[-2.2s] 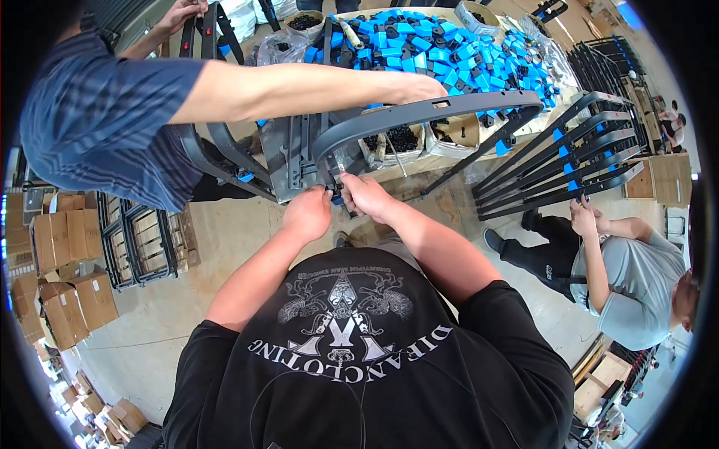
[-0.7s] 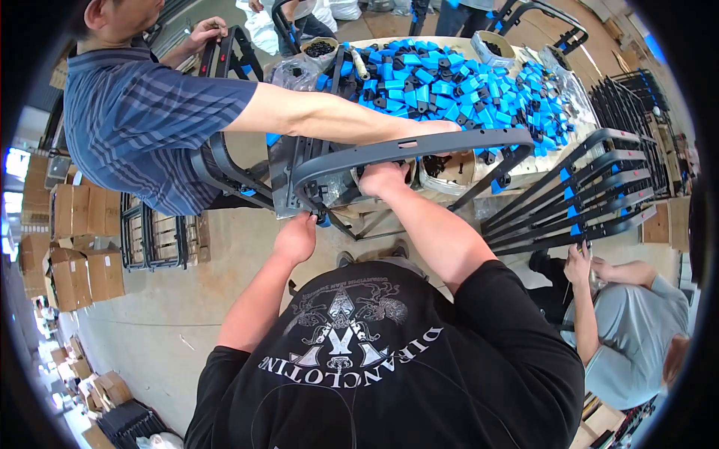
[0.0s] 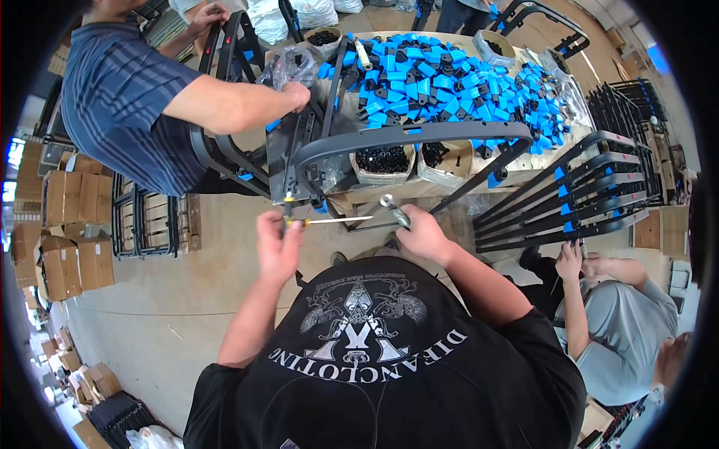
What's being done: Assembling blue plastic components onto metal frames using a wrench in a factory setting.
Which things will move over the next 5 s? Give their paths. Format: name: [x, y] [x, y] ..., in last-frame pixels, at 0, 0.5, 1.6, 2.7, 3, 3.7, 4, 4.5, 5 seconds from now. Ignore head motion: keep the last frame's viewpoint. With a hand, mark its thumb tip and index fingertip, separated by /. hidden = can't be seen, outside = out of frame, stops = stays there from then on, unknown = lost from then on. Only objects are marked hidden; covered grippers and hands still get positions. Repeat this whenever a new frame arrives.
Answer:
silver ratchet wrench: [397, 212] [370, 244] [375, 248] [331, 215] [337, 214] [324, 237] [324, 236] [331, 210] [327, 227]
yellow and black T-handle hex key: [301, 221] [291, 207] [295, 202] [299, 204] [302, 204] [294, 206] stops
left hand: [297, 223]/[288, 215] [290, 196]/[292, 201] [299, 198]/[296, 192] [305, 196]/[302, 199] [307, 197]/[301, 199] stops
right hand: [398, 228]/[398, 213] [367, 256]/[373, 252] [369, 261]/[376, 258] [328, 222]/[334, 220] [329, 220]/[336, 219] [320, 225]/[326, 230] [321, 216]/[325, 219] [327, 221]/[333, 225] [320, 228]/[328, 227]

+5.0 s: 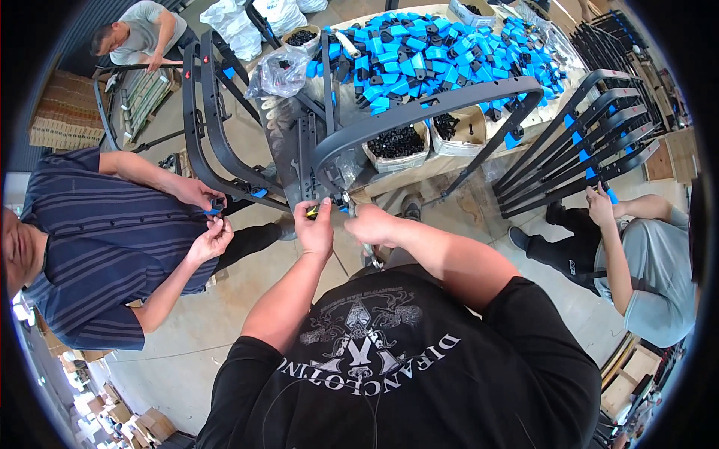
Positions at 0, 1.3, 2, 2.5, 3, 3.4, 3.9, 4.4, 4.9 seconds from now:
silver ratchet wrench: [358, 224] [357, 220] [359, 221] [442, 212] [447, 165] [491, 156] [504, 164] [513, 175] [507, 161]
yellow and black T-handle hex key: [317, 211] [318, 211] [320, 212] [301, 216] [475, 173] [527, 164] [523, 132] [528, 149] [526, 143]
left hand: [326, 199]/[319, 205] [328, 201]/[314, 200] [335, 215]/[331, 218] [328, 212]/[318, 215] [467, 192]/[462, 183] [498, 157]/[494, 156] [514, 150]/[503, 143] [515, 164]/[510, 157] [513, 165]/[508, 165]
right hand: [352, 227]/[359, 225] [358, 235]/[366, 217] [355, 238]/[369, 219] [434, 223]/[435, 218] [467, 169]/[449, 171] [522, 164]/[516, 160] [529, 127]/[521, 131] [526, 123]/[522, 139] [523, 124]/[521, 140]

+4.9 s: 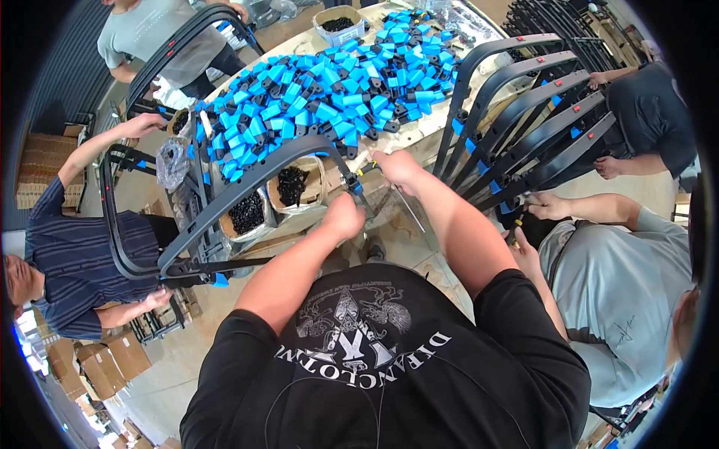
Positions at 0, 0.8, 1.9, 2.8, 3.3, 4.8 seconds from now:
silver ratchet wrench: [358, 204] [374, 222] [368, 205] [247, 221] stops
yellow and black T-handle hex key: [384, 175] [387, 175] [386, 169] [401, 163] [296, 231] [250, 207]
left hand: [365, 208]/[364, 206] [369, 205]/[368, 205] [375, 207]/[361, 205] [263, 234]/[248, 217] [253, 259]/[237, 249] [238, 252]/[237, 261]
right hand: [375, 155]/[380, 173] [379, 155]/[381, 172] [374, 188]/[384, 185] [376, 165]/[402, 147] [286, 238]/[286, 224] [350, 194]/[358, 195]

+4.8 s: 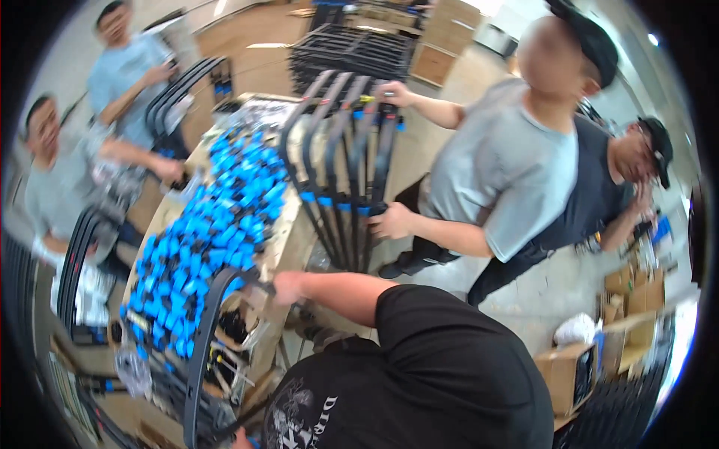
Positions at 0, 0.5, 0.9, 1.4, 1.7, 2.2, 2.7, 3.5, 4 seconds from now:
black metal frame with blue fittings: [202, 342] [207, 326] [223, 345] [238, 346] [238, 343] [223, 337] [204, 382] stops
left hand: [239, 404]/[243, 411] [226, 406]/[239, 414] [240, 426]/[233, 431] [251, 420]/[237, 418] [250, 418]/[238, 417] [250, 419]/[236, 423] [145, 412]/[144, 409] [148, 360]/[144, 358] [133, 361]/[126, 353]
right hand: [279, 298]/[285, 296] [267, 286]/[283, 295] [281, 299]/[288, 279] [282, 292]/[278, 274] [287, 290]/[279, 280] [192, 268]/[190, 252] [181, 353]/[181, 345] [189, 358]/[189, 350] [188, 354]/[188, 344]

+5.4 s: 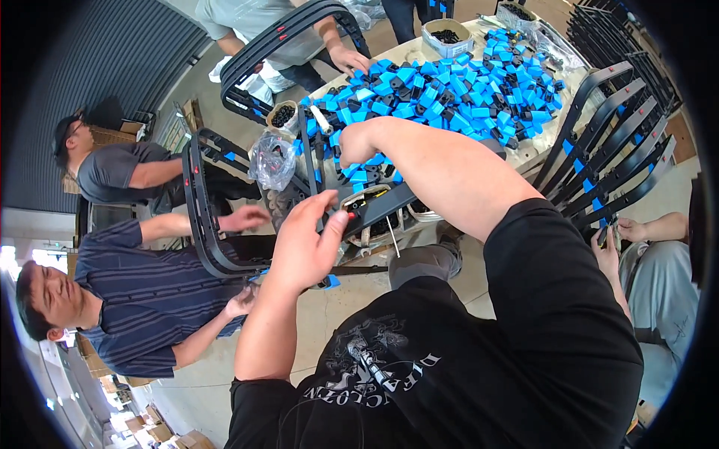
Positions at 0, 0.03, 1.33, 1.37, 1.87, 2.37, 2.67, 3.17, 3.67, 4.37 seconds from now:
black metal frame with blue fittings and red insert: [202, 200] [202, 200] [202, 200] [202, 200] [202, 200] [202, 200] [206, 210] [207, 242] [223, 313] [295, 357]
left hand: [343, 216]/[336, 199] [342, 212]/[336, 199] [365, 396]/[364, 397] [371, 403]/[369, 404] [375, 395]/[378, 395] [342, 425]/[344, 426] [310, 397]/[311, 397] [297, 388]/[298, 385] [308, 393]/[309, 389] [336, 397]/[335, 396]
right hand: [344, 168]/[362, 164] [344, 168]/[361, 164] [357, 137]/[364, 133] [355, 132]/[360, 129] [254, 268]/[247, 262] [239, 244]/[247, 227] [210, 243]/[227, 232] [218, 268]/[228, 271] [255, 342]/[267, 344] [372, 396]/[381, 388]

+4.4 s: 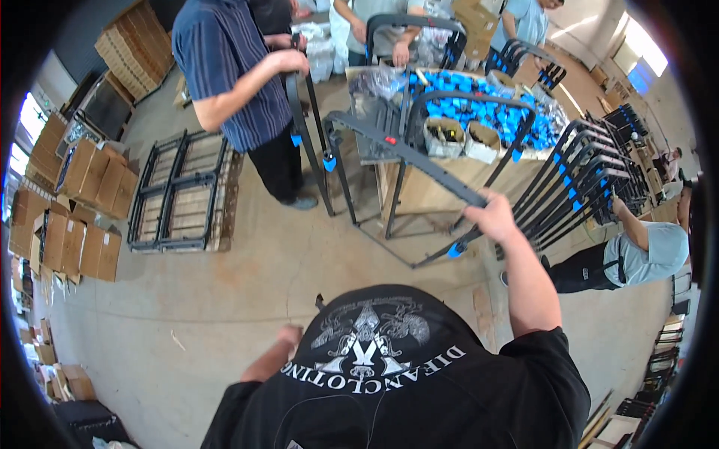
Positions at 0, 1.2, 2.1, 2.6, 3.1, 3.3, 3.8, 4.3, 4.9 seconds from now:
silver ratchet wrench: hidden hidden hidden hidden [461, 154] [495, 160] [456, 167] [463, 181] [478, 189]
yellow and black T-handle hex key: [452, 134] [452, 134] [452, 134] [468, 143] [486, 154] [495, 159] [452, 158] [444, 161] [391, 164]
black metal frame with blue fittings and red insert: [408, 154] [488, 152] [483, 126] stops
left hand: [303, 335]/[300, 336] [419, 136]/[418, 151] [464, 166]/[459, 157] [443, 147]/[434, 140] [467, 156]/[460, 150] [499, 164]/[492, 156] [450, 162]/[446, 157] [434, 160]/[431, 154] [394, 160]/[389, 159]
right hand: [466, 211]/[471, 207] [540, 160]/[542, 156] [517, 195]/[519, 193] [513, 211]/[512, 210] [516, 207]/[515, 210] [488, 157]/[481, 164] [454, 171]/[452, 172] [458, 183]/[456, 183] [473, 192]/[474, 192]

